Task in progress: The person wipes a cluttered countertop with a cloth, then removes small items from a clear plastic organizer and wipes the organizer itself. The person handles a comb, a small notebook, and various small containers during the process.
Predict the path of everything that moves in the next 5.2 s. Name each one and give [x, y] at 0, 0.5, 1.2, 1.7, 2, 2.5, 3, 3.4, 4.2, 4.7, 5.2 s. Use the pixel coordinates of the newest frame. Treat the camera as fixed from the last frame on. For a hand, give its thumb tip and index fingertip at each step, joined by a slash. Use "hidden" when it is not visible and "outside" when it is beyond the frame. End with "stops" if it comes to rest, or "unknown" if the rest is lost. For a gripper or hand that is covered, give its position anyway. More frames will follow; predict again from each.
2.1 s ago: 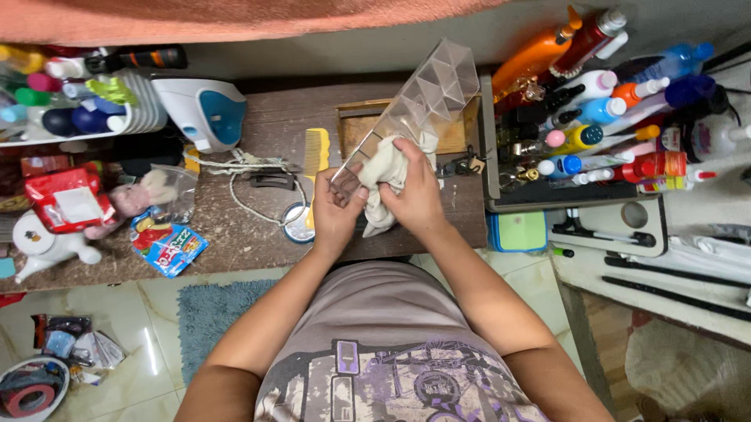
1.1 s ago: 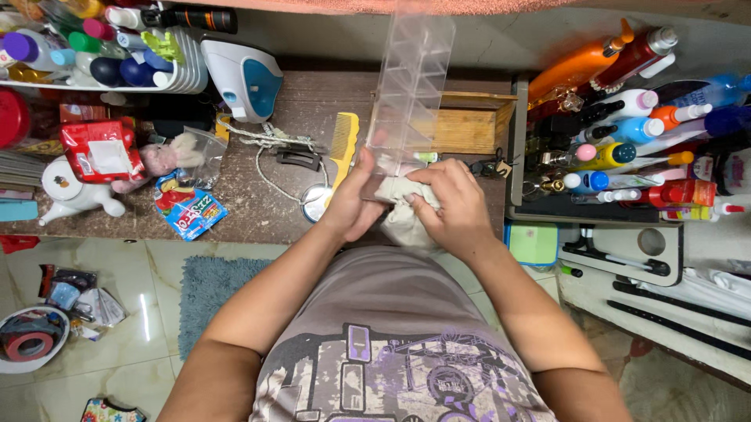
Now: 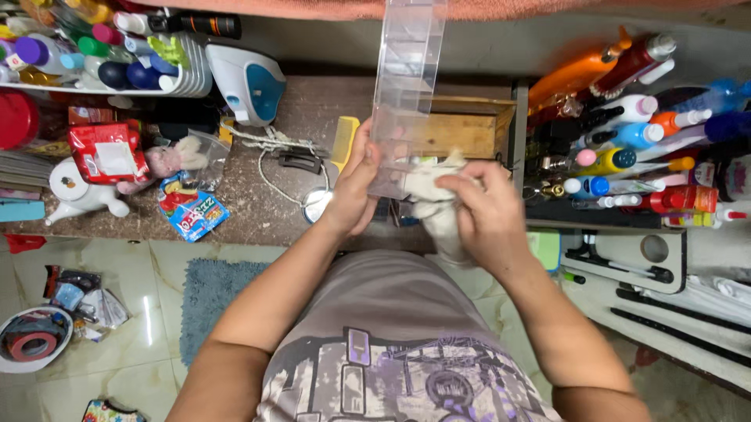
clear plastic divided organizer: [406, 94] [415, 84] [445, 89] [445, 85] [426, 85] [436, 80] [450, 83] [444, 80] [432, 85] [425, 83] [440, 89]
white cloth: [435, 199] [452, 210] [408, 209] [408, 209] [408, 197] [414, 197] [407, 205] [408, 210] [422, 205] [422, 186] [421, 192]
left hand: [371, 142]/[390, 114] [379, 145]/[393, 110] [392, 154]/[415, 101] [383, 149]/[405, 103] [387, 143]/[402, 102] [389, 140]/[406, 106] [403, 144]/[418, 101] [406, 144]/[412, 94] [385, 142]/[402, 101] [382, 158]/[396, 107] [391, 146]/[412, 116]
right hand: [449, 200]/[431, 180] [461, 211]/[445, 184] [410, 222]/[437, 186] [415, 211]/[427, 185] [405, 208]/[424, 180] [419, 215]/[431, 181] [414, 212]/[431, 181] [419, 209]/[443, 163] [433, 203]/[455, 167] [430, 171]/[450, 143] [417, 203]/[439, 165]

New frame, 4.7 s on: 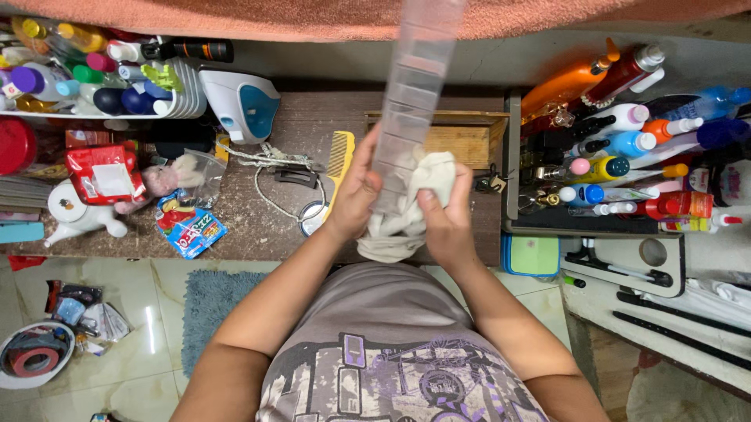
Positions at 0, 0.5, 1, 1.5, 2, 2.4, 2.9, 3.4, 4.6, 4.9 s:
clear plastic divided organizer: [412, 103] [427, 110] [440, 100] [461, 106] [461, 106] [425, 100] [422, 105] [440, 108] [450, 119] [440, 112]
white cloth: [413, 203] [412, 209] [413, 211] [421, 210] [425, 211] [414, 200] [412, 201] [433, 186] [430, 200] [433, 198]
left hand: [372, 178]/[385, 125] [380, 166]/[401, 135] [387, 164]/[411, 135] [399, 180]/[414, 126] [400, 181]/[417, 122] [367, 155]/[396, 121] [373, 168]/[391, 124] [377, 168]/[409, 133] [394, 178]/[411, 149] [391, 174]/[410, 148]
right hand: [420, 188]/[440, 160] [409, 219]/[429, 182] [406, 232]/[424, 196] [415, 214]/[447, 162] [421, 221]/[467, 146] [410, 220]/[417, 174] [404, 223]/[419, 190] [402, 204]/[454, 181] [423, 219]/[452, 185] [417, 215]/[447, 165]

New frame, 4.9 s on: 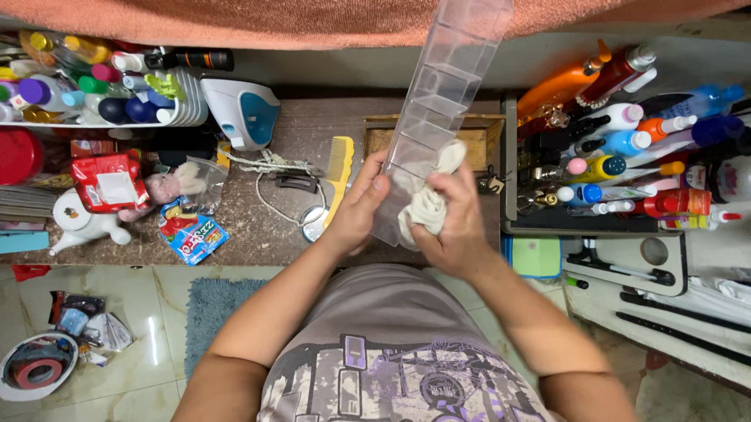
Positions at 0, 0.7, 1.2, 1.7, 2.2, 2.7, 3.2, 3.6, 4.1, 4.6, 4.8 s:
clear plastic divided organizer: [432, 120] [432, 120] [428, 119] [417, 124] [415, 117] [412, 125] [432, 142] [444, 140] [422, 132] [401, 149] [400, 143]
white cloth: [427, 203] [418, 205] [412, 191] [413, 203] [416, 200] [445, 173] [423, 200] [432, 199] [448, 191] [415, 213] [408, 204]
left hand: [386, 180]/[404, 155] [379, 178]/[398, 154] [377, 180]/[393, 145] [376, 179]/[391, 146] [378, 187]/[390, 156] [374, 192]/[402, 164] [391, 200]/[404, 159] [404, 202]/[419, 170] [386, 189]/[398, 159] [370, 170]/[386, 139] [369, 160]/[391, 143]
right hand: [412, 221]/[440, 171] [414, 221]/[435, 180] [406, 222]/[417, 191] [405, 227]/[428, 195] [410, 224]/[426, 197] [439, 199]/[459, 184] [428, 214]/[453, 186] [427, 214]/[459, 177] [447, 208]/[479, 171] [419, 217]/[453, 129] [408, 220]/[448, 142]

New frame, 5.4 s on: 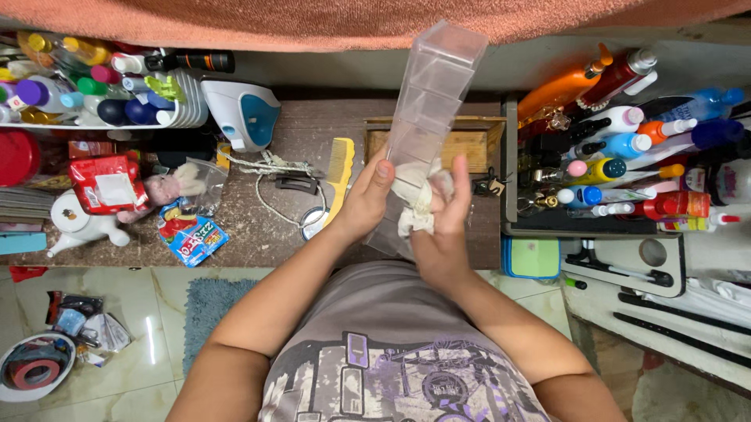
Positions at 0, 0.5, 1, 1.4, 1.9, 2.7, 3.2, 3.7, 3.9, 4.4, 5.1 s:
clear plastic divided organizer: [421, 141] [408, 140] [416, 145] [441, 145] [425, 157] [422, 166] [420, 157] [421, 158] [417, 157] [416, 153] [426, 166]
white cloth: [417, 199] [419, 187] [420, 202] [433, 212] [442, 198] [431, 196] [431, 196] [437, 189] [430, 188] [424, 181] [436, 186]
left hand: [386, 162]/[408, 136] [371, 151]/[412, 146] [386, 167]/[396, 126] [413, 173]/[413, 124] [394, 161]/[417, 155] [398, 171]/[423, 177] [393, 174]/[416, 162] [392, 169]/[411, 154] [389, 163]/[417, 161] [388, 164]/[408, 159] [399, 168]/[427, 165]
right hand: [412, 222]/[468, 149] [426, 208]/[435, 140] [417, 214]/[465, 152] [448, 211]/[464, 149] [443, 177]/[484, 140] [432, 210]/[483, 151] [467, 197]/[474, 138] [416, 229]/[448, 156] [413, 220]/[449, 148] [426, 216]/[467, 149] [447, 173]/[496, 123]

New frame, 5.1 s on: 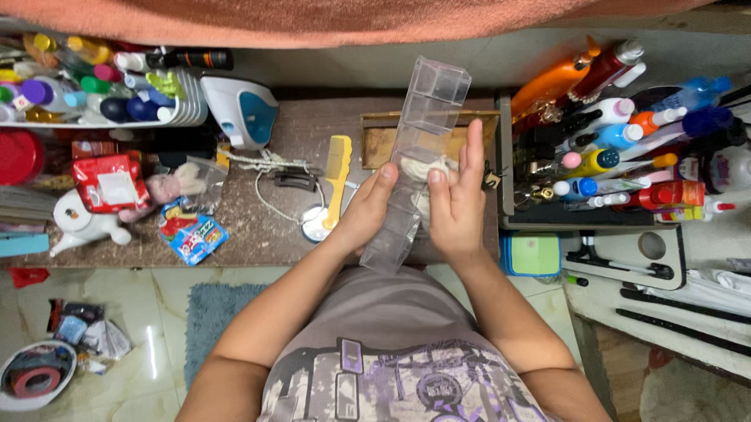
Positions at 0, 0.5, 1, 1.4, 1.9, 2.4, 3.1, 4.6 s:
clear plastic divided organizer: [415, 162] [412, 175] [418, 166] [427, 171] [420, 169] [421, 176] [412, 176] [392, 170]
white cloth: [424, 178] [423, 193] [448, 203] [437, 192] [434, 172] [433, 188] [424, 180] [417, 180]
left hand: [388, 164]/[417, 161] [388, 179]/[404, 160] [388, 173]/[404, 151] [392, 182]/[412, 169] [394, 176]/[415, 167] [401, 183]/[414, 158] [401, 185]/[405, 156] [383, 155]/[394, 111]
right hand: [433, 165]/[478, 115] [429, 184]/[450, 143] [472, 184]/[490, 147] [437, 215]/[460, 172] [447, 190]/[469, 119] [434, 207]/[475, 129] [421, 214]/[464, 140] [384, 219]/[422, 148]

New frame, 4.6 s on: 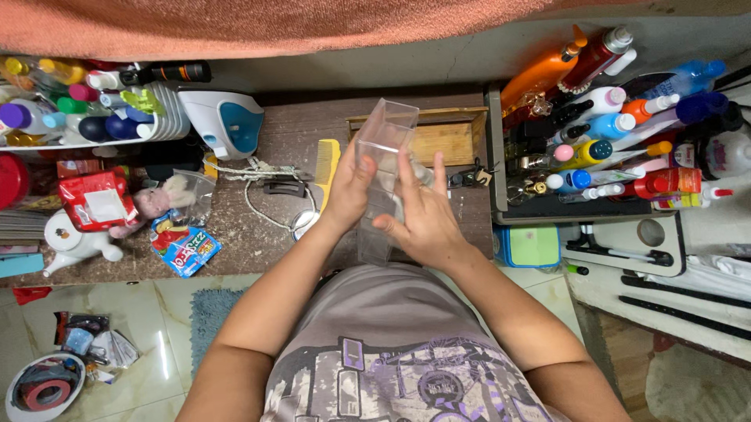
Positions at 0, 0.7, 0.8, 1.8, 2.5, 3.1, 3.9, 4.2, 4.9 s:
clear plastic divided organizer: [379, 173] [388, 181] [390, 184] [414, 182] [422, 188] [426, 196] [402, 189] [399, 184] [399, 191]
white cloth: [405, 182] [413, 162] [414, 162] [419, 195] [433, 212] [435, 205] [417, 198] [411, 206] [422, 195]
left hand: [367, 160]/[379, 112] [349, 138]/[403, 111] [352, 139]/[404, 110] [397, 163]/[421, 122] [403, 180]/[423, 131] [407, 221]/[414, 147] [385, 183]/[403, 132] [383, 175]/[404, 128] [397, 174]/[408, 128]
right hand: [374, 223]/[409, 149] [386, 221]/[406, 150] [386, 224]/[406, 152] [423, 231]/[443, 163] [438, 209]/[469, 176] [497, 150]/[455, 147] [412, 216]/[456, 142] [411, 211]/[437, 169] [422, 236]/[439, 147]

